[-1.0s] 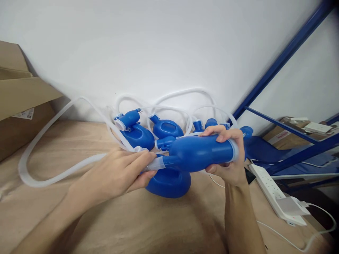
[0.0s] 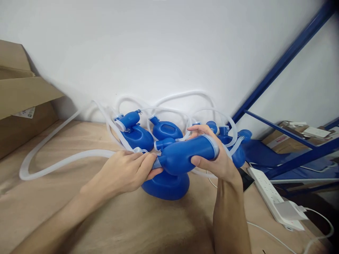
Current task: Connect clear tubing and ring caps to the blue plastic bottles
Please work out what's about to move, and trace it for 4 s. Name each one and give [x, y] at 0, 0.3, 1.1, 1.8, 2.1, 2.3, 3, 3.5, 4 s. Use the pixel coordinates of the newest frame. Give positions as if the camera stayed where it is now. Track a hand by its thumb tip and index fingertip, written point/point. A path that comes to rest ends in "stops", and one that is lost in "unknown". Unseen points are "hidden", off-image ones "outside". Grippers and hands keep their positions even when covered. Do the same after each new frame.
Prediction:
blue plastic receiver bottle: [186, 155] [177, 152] [182, 130] [168, 135] [168, 135] [168, 135] [175, 133] [167, 134] [168, 148]
clear corrugated tube: [64, 162] [57, 159] [62, 144] [54, 155] [54, 161] [56, 167] [56, 171] [50, 183] [59, 187]
left hand: [162, 169]/[153, 157] [158, 163]/[150, 154] [144, 136]/[150, 126] [135, 133]/[142, 142] [140, 133]/[139, 150] [143, 136]/[139, 153] [145, 136]/[143, 148] [151, 146]/[142, 148] [161, 164]/[151, 162]
right hand: [188, 159]/[188, 129] [180, 146]/[185, 115] [192, 124]/[190, 119] [175, 130]/[178, 119] [175, 130]/[179, 118] [173, 134]/[181, 118] [174, 138]/[187, 124] [179, 150]/[186, 125] [167, 173]/[176, 171]

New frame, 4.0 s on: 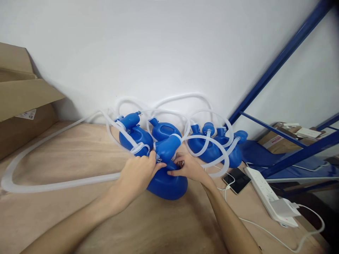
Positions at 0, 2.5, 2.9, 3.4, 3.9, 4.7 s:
blue plastic receiver bottle: [168, 147] [79, 121] [81, 130] stops
blue plastic jug: [167, 182] [81, 149] [81, 160] stops
clear corrugated tube: [66, 183] outside [18, 138] stops
blue plastic receiver bottle: hidden [162, 147] [164, 132] [157, 133] [158, 141] [160, 141]
clear corrugated tube: [226, 155] [222, 158] [222, 157] [219, 154] [218, 158] [222, 163]
translucent cap with strap: hidden [151, 147] [152, 129] [141, 131] [147, 141] [150, 134]
left hand: [161, 163]/[151, 162] [94, 131]/[54, 106] [114, 125]/[105, 116] [153, 149]/[146, 116] [159, 153]/[153, 126] [152, 149]/[155, 152]
right hand: [167, 172]/[176, 170] [169, 153]/[169, 152] [172, 140]/[173, 140] [165, 150]/[165, 148] [158, 152]/[158, 132] [163, 151]/[158, 131]

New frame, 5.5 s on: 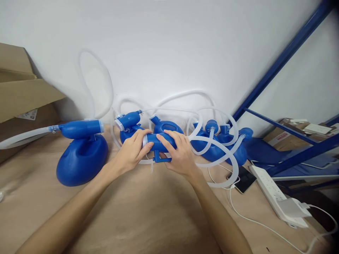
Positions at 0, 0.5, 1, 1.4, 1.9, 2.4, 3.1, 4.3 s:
blue plastic receiver bottle: [160, 143] [161, 145] [163, 147] [163, 148] [169, 139] [165, 142] [167, 138] [154, 139]
clear corrugated tube: [233, 158] [227, 154] [224, 152] [224, 153] [232, 154] [231, 152] [233, 152] [226, 149]
translucent cap with strap: [145, 143] [147, 147] [150, 149] [152, 152] [150, 173] stops
white plastic ring: hidden hidden hidden hidden [158, 140] [152, 144] [148, 171] [143, 173]
left hand: [151, 140]/[152, 132] [154, 156]/[151, 140] [158, 157]/[146, 144] [159, 157]/[146, 147] [157, 164]/[156, 158] [156, 151]/[151, 154] [147, 169]/[147, 166] [147, 153]/[146, 133]
right hand: [160, 151]/[154, 135] [165, 154]/[157, 137] [167, 154]/[158, 140] [170, 154]/[159, 141] [177, 147]/[166, 132] [170, 150]/[159, 136] [173, 146]/[166, 128] [175, 135]/[174, 136]

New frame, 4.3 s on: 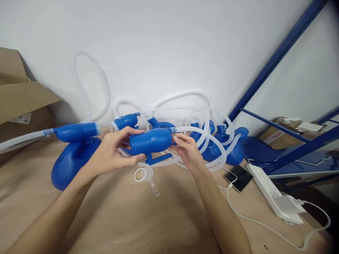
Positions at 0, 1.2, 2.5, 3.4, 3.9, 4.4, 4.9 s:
blue plastic receiver bottle: [151, 141] [151, 147] [162, 144] [166, 123] [169, 118] stops
clear corrugated tube: [222, 149] [224, 144] [225, 147] [218, 141] stops
blue plastic receiver bottle: [127, 121] [127, 121] [127, 121] [127, 121] [127, 121] [131, 123] [132, 126]
left hand: [144, 155]/[143, 135] [147, 134]/[151, 155] [145, 154]/[157, 149] [169, 128]/[163, 119] [173, 124]/[168, 115] [133, 121]/[125, 111] [128, 128]/[124, 122]
right hand: [172, 136]/[171, 137] [194, 113]/[191, 135] [192, 122]/[197, 135] [175, 132]/[179, 127] [173, 136]/[176, 128] [176, 126]/[173, 132] [130, 135]/[129, 116]

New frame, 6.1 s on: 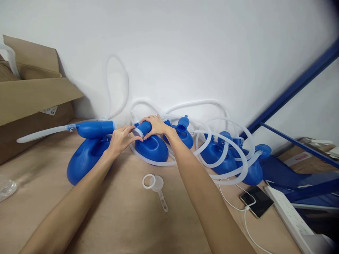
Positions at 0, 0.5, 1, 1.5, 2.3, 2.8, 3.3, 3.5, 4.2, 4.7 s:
translucent cap with strap: [137, 133] [133, 137] [134, 143] [134, 150] [137, 180] stops
white plastic ring: hidden [138, 128] [138, 127] [138, 127] [138, 128] [131, 176] stops
left hand: [142, 135]/[136, 129] [138, 139]/[137, 133] [145, 138]/[144, 134] [144, 136]/[142, 137] [141, 132]/[138, 134] [149, 145]/[144, 146] [146, 135]/[142, 124] [146, 136]/[141, 123] [145, 137]/[140, 125] [146, 139]/[142, 128]
right hand: [143, 140]/[140, 124] [144, 135]/[142, 122] [145, 136]/[143, 121] [144, 137]/[143, 121] [144, 136]/[143, 121] [143, 136]/[143, 117] [160, 129]/[161, 128] [162, 125]/[158, 126] [163, 120]/[162, 122] [170, 109]/[166, 115]

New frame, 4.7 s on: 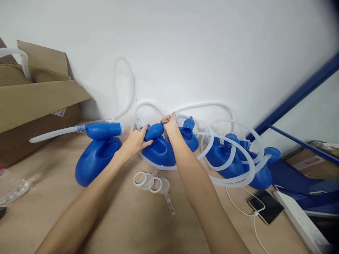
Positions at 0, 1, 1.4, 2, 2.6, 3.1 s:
blue plastic receiver bottle: [154, 131] [157, 130] [158, 134] [163, 134] [164, 135] [166, 135]
clear corrugated tube: [199, 120] [197, 108] [175, 175] stops
left hand: [152, 140]/[148, 130] [154, 139]/[150, 129] [158, 131]/[156, 127] [153, 134]/[154, 130] [155, 133]/[156, 135] [153, 134]/[151, 124]
right hand: [175, 110]/[171, 117] [177, 101]/[171, 104] unknown

